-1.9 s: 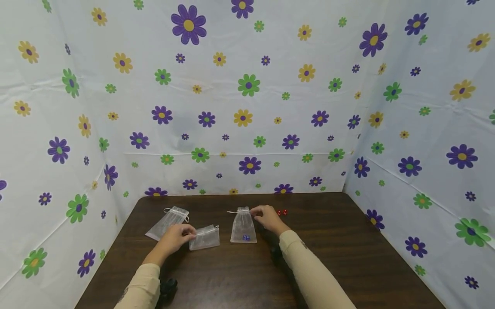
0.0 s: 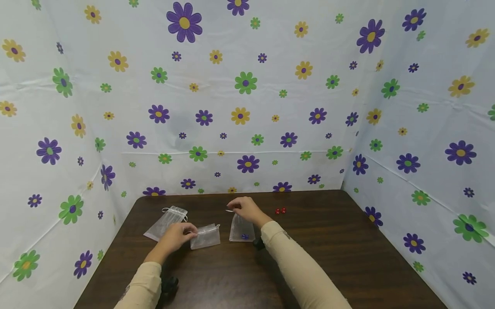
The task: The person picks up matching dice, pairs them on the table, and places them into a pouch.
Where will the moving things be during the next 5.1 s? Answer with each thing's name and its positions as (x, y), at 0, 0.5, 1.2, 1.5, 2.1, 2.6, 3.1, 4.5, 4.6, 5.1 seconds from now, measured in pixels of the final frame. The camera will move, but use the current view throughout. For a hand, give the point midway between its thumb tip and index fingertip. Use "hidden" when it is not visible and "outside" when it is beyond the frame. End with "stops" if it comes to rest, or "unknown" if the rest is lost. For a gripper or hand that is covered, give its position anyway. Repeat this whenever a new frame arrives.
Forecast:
right hand: (229, 210) (225, 210) (218, 211) (214, 212) (208, 215) (202, 223) (201, 221) (243, 210) (248, 210) (259, 219)

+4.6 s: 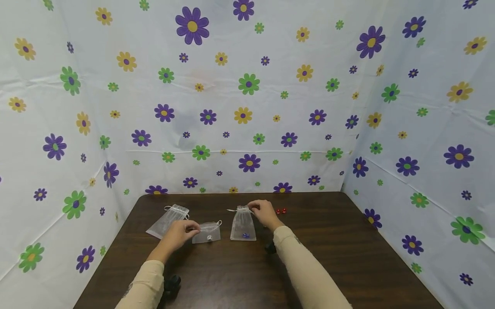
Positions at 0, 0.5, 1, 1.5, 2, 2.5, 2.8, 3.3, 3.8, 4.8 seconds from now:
right hand: (249, 209) (260, 218) (259, 225) (260, 225) (260, 225) (261, 225) (261, 225) (261, 226) (261, 226) (247, 214)

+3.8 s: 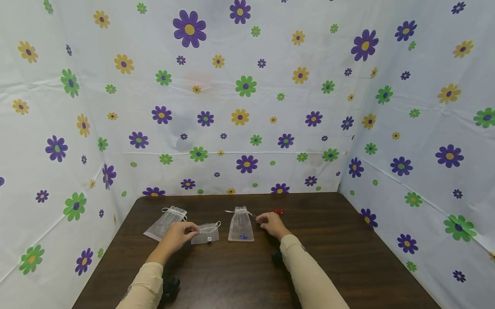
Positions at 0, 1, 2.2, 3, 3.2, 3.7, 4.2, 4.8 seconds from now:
right hand: (259, 226) (245, 214) (225, 209) (214, 209) (212, 210) (207, 212) (203, 213) (209, 228)

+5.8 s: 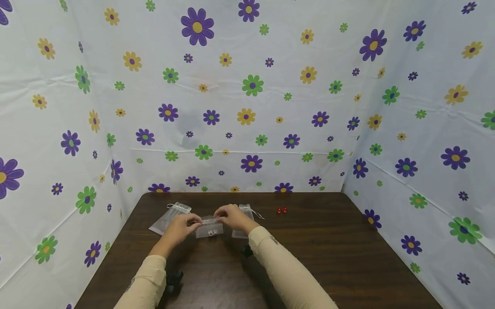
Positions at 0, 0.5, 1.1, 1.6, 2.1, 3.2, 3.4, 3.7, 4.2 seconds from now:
left hand: (199, 226) (199, 223) (199, 218) (198, 213) (195, 211) (194, 214) stops
right hand: (214, 220) (214, 218) (214, 213) (215, 212) (217, 211) (224, 210) (225, 210) stops

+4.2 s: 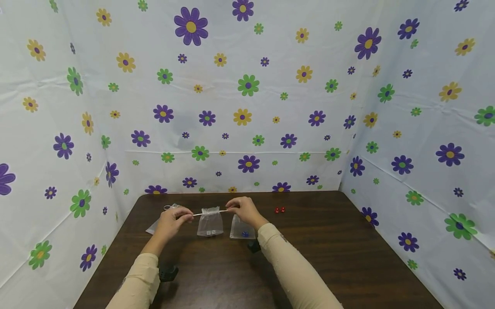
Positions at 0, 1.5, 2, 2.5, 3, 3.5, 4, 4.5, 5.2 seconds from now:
sheer white drawstring pouch: (156, 224) (156, 224) (156, 224) (156, 224) (156, 224) (173, 219) (175, 219) (177, 221) (180, 219)
left hand: (189, 218) (189, 215) (190, 214) (188, 214) (178, 217) (160, 214) (161, 222) (166, 226) (172, 229)
right hand: (225, 211) (228, 209) (228, 208) (223, 210) (207, 220) (192, 232) (191, 238) (191, 238) (188, 235)

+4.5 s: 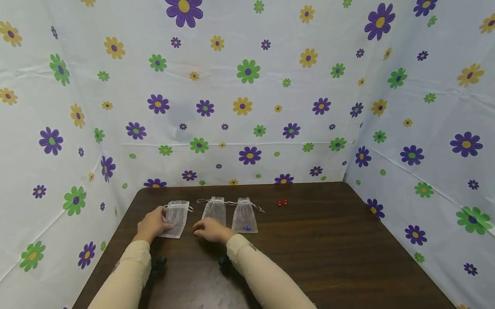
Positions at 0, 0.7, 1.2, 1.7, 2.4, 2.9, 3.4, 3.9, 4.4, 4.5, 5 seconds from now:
sheer white drawstring pouch: (175, 219) (175, 217) (172, 212) (167, 218) (168, 224) (166, 228) (166, 229) (162, 234) stops
left hand: (165, 222) (171, 225) (172, 219) (167, 222) (167, 233) (166, 240) (165, 227) (170, 227) stops
right hand: (191, 234) (188, 231) (187, 219) (190, 219) (190, 232) (190, 235) (191, 235) stops

